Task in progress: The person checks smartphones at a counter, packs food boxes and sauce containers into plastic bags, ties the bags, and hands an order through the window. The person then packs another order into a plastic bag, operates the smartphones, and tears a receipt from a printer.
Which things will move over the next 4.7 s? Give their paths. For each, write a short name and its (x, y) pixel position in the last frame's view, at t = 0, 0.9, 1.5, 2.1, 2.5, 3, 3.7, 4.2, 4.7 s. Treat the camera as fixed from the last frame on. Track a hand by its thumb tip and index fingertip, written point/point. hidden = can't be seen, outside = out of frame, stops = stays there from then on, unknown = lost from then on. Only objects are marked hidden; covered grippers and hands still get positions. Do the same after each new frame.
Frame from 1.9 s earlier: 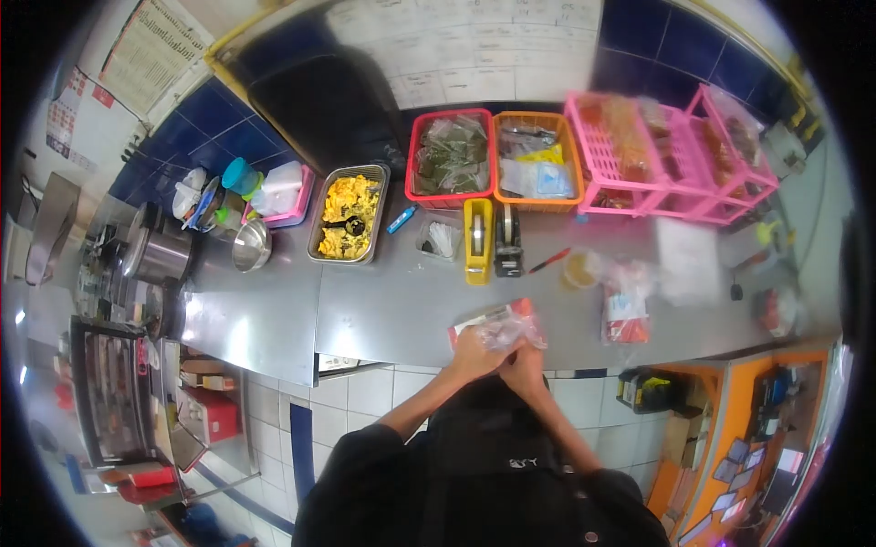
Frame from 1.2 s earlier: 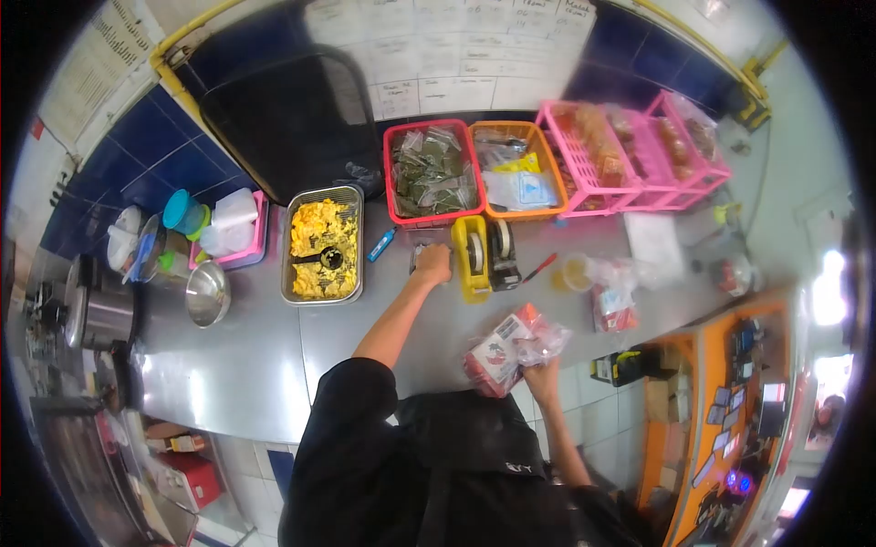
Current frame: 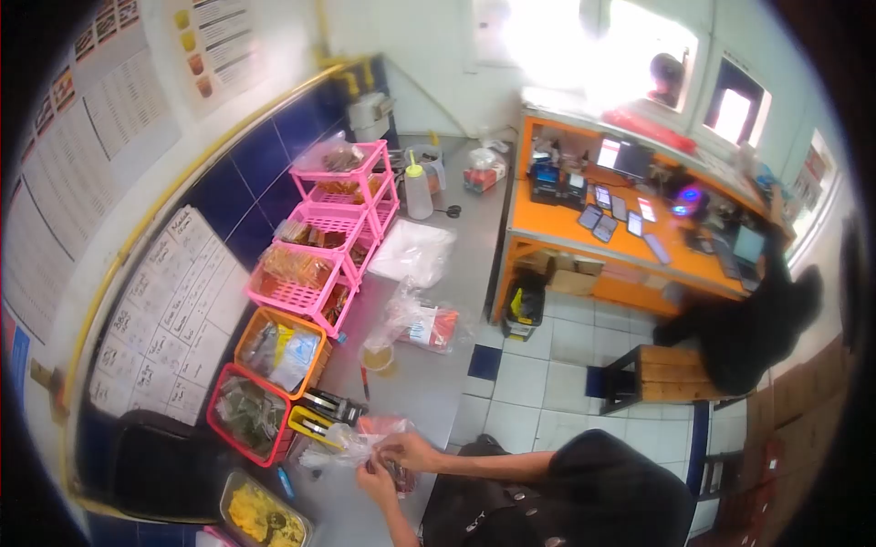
red and white food box in a plastic bag: (378, 443) (371, 452) (371, 451) (363, 456) (372, 442) (440, 413) (664, 219) (674, 163) (674, 122)
left hand: (374, 452)/(372, 456) (372, 460)/(371, 460) (375, 460)/(375, 461) (368, 457)/(365, 458) (384, 466)/(377, 463) (427, 414)/(424, 409) (682, 244)/(688, 224) (683, 170)/(683, 159) (680, 131)/(680, 124)
right hand: (382, 454)/(378, 449) (372, 452)/(371, 448) (374, 451)/(372, 450) (369, 446)/(371, 451) (391, 460)/(393, 459) (519, 423)/(508, 414) (668, 253)/(654, 250) (676, 204)/(670, 207) (669, 147)/(663, 148)

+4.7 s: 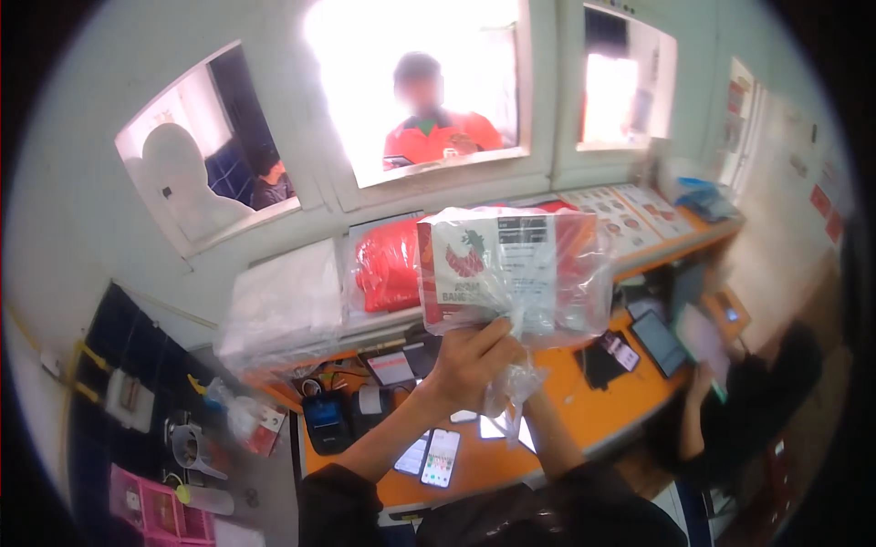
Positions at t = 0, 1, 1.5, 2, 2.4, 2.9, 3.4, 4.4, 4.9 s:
red and white food box in a plastic bag: (509, 273) (462, 189) hidden hidden hidden hidden hidden hidden hidden
left hand: (521, 376)/(515, 355) (475, 170)/(460, 151) outside outside outside unknown
right hand: (510, 329)/(499, 315) (480, 194)/(483, 192) (402, 321)/(409, 299) outside outside outside unknown

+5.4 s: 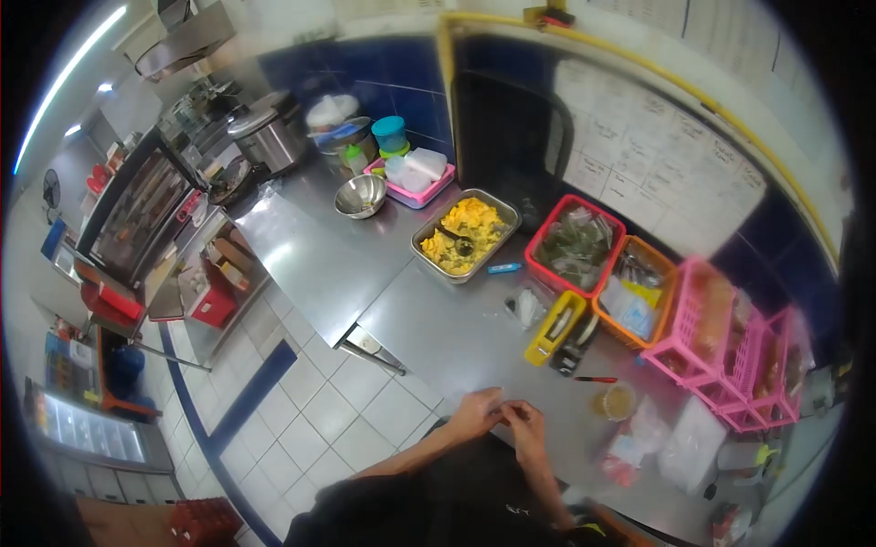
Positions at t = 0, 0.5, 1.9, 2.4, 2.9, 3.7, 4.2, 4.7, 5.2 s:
small clear plastic bag: (500, 409) (474, 392) (470, 382) (478, 381) (483, 380) (479, 399) (483, 388) (547, 447) (589, 458)
left hand: (507, 406)/(502, 401) (482, 400)/(482, 403) (469, 384)/(461, 378) (481, 396)/(462, 405) (468, 366)/(450, 377) (474, 386)/(466, 393) (473, 363)/(463, 362) (518, 439)/(530, 440) (612, 428)/(635, 402)
right hand: (505, 407)/(504, 406) (494, 397)/(491, 398) (485, 393)/(487, 392) (494, 367)/(499, 383) (484, 386)/(489, 401) (498, 385)/(508, 396) (492, 417)/(500, 419) (566, 450)/(576, 437) (592, 477)/(601, 462)

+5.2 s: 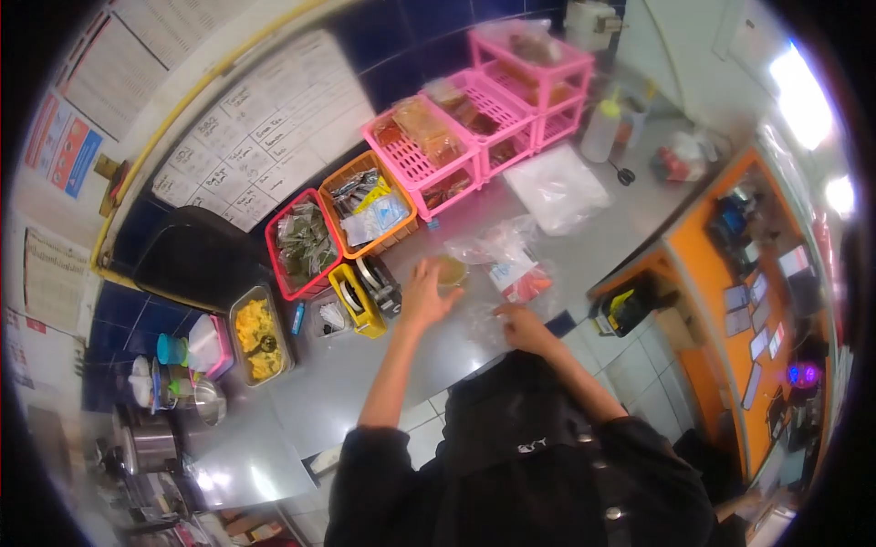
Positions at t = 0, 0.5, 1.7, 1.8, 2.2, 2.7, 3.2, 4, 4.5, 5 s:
lidded plastic cup of yellowish liquid: (446, 272) (479, 307) (480, 329) (480, 327) (472, 314) (470, 308) (476, 312) (470, 384) (471, 364) (471, 348)
small clear plastic bag: (485, 323) (494, 329) (475, 326) (475, 323) (469, 307) (469, 301) (479, 305) (467, 360) (471, 351) (473, 344)
left hand: (457, 292)/(441, 259) (491, 314)/(475, 272) (455, 309)/(456, 318) (450, 304)/(452, 311) (455, 298)/(460, 306) (470, 316)/(476, 322) (500, 312)/(497, 325) (457, 309)/(464, 306) (444, 316)/(445, 325) (465, 333)/(457, 333)
right hand: (509, 325)/(496, 311) (500, 317)/(492, 297) (493, 310)/(497, 306) (497, 303)/(502, 301) (484, 286)/(483, 297) (483, 304)/(483, 302) (494, 296)/(462, 320) (506, 334)/(473, 304) (464, 347)/(445, 335) (457, 326)/(464, 316)

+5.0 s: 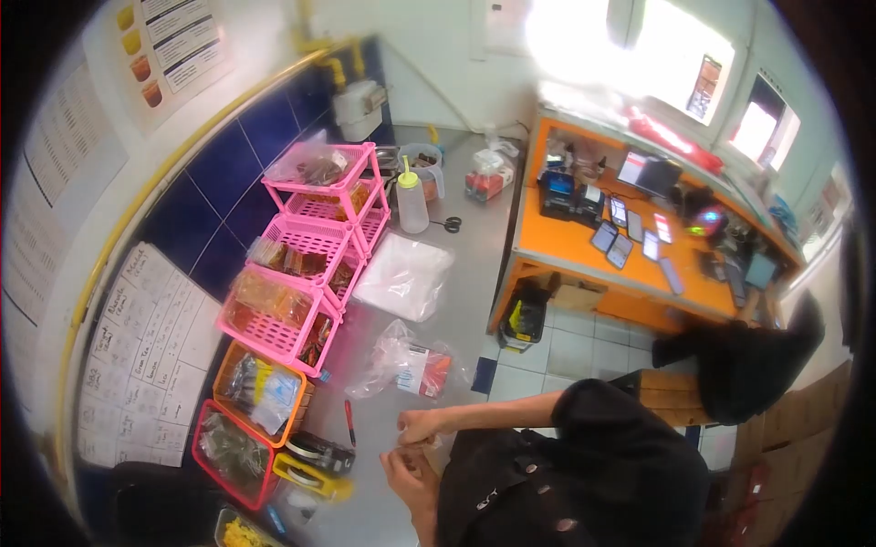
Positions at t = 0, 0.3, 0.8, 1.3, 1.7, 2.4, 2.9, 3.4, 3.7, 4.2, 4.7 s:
lidded plastic cup of yellowish liquid: (428, 453) (410, 437) (399, 437) (407, 435) (392, 443) (387, 448) (379, 448) (380, 464) (387, 467) (406, 439) (401, 438)
small clear plastic bag: (427, 451) (409, 437) (398, 438) (406, 437) (392, 444) (386, 449) (379, 451) (378, 465) (383, 467) (402, 437) (402, 436)
left hand: (414, 450)/(408, 454) (417, 447)/(414, 450) (395, 439)/(393, 442) (392, 445)/(385, 447) (377, 455)/(374, 454) (368, 463)/(368, 456) (372, 467)/(376, 461) (372, 471)/(378, 470) (369, 470)/(371, 468) (396, 443)/(389, 439) (361, 463)/(355, 459)
right hand: (404, 447)/(403, 435) (409, 441)/(403, 420) (390, 435)/(382, 409) (387, 461)/(366, 432) (375, 472)/(358, 447) (374, 459)/(363, 450) (384, 469)/(367, 457) (373, 471)/(365, 461) (374, 467)/(371, 452) (390, 431)/(390, 422) (399, 411)/(393, 402)

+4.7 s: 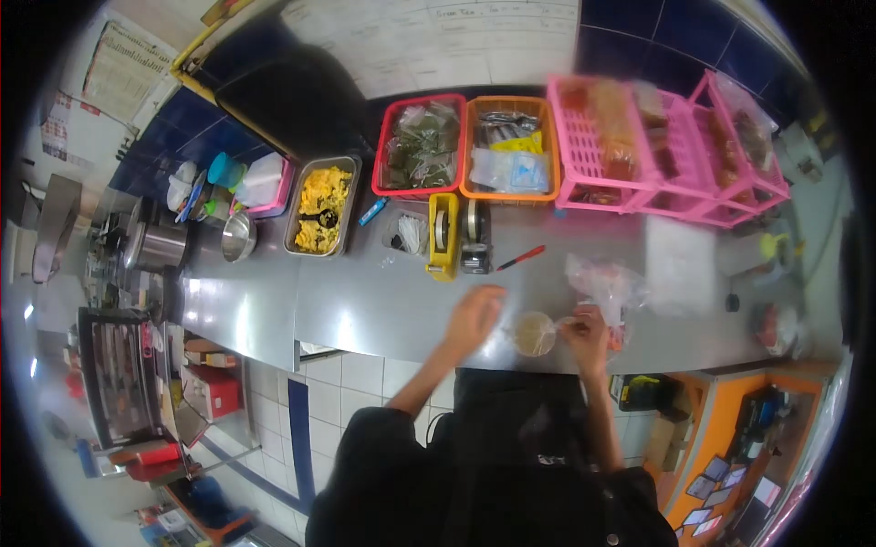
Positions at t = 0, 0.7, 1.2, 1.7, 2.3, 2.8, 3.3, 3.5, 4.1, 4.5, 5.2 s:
lidded plastic cup of yellowish liquid: (532, 332) (539, 322) (549, 324) (575, 330) (586, 324) (582, 322) (581, 310) (580, 309) (580, 312) (572, 306) (560, 299)
small clear plastic bag: (535, 332) (541, 322) (552, 324) (577, 328) (589, 323) (583, 320) (583, 308) (582, 307) (582, 311) (574, 306) (564, 298)
left hand: (496, 303)/(497, 295) (412, 226)/(410, 225) (561, 329)/(565, 328) (584, 335)/(583, 330) (603, 307)/(598, 306) (601, 312)/(601, 306) (608, 308)/(602, 302) (602, 301)/(597, 297) (605, 308)/(597, 307) (604, 305)/(604, 298) (608, 310)/(605, 307)
right hand: (563, 322)/(571, 313) (571, 326)/(581, 320) (573, 331)/(580, 318) (595, 336)/(597, 317) (611, 307)/(622, 297) (615, 318)/(616, 306) (614, 314)/(611, 311) (620, 316)/(619, 312) (617, 315)/(620, 308) stops

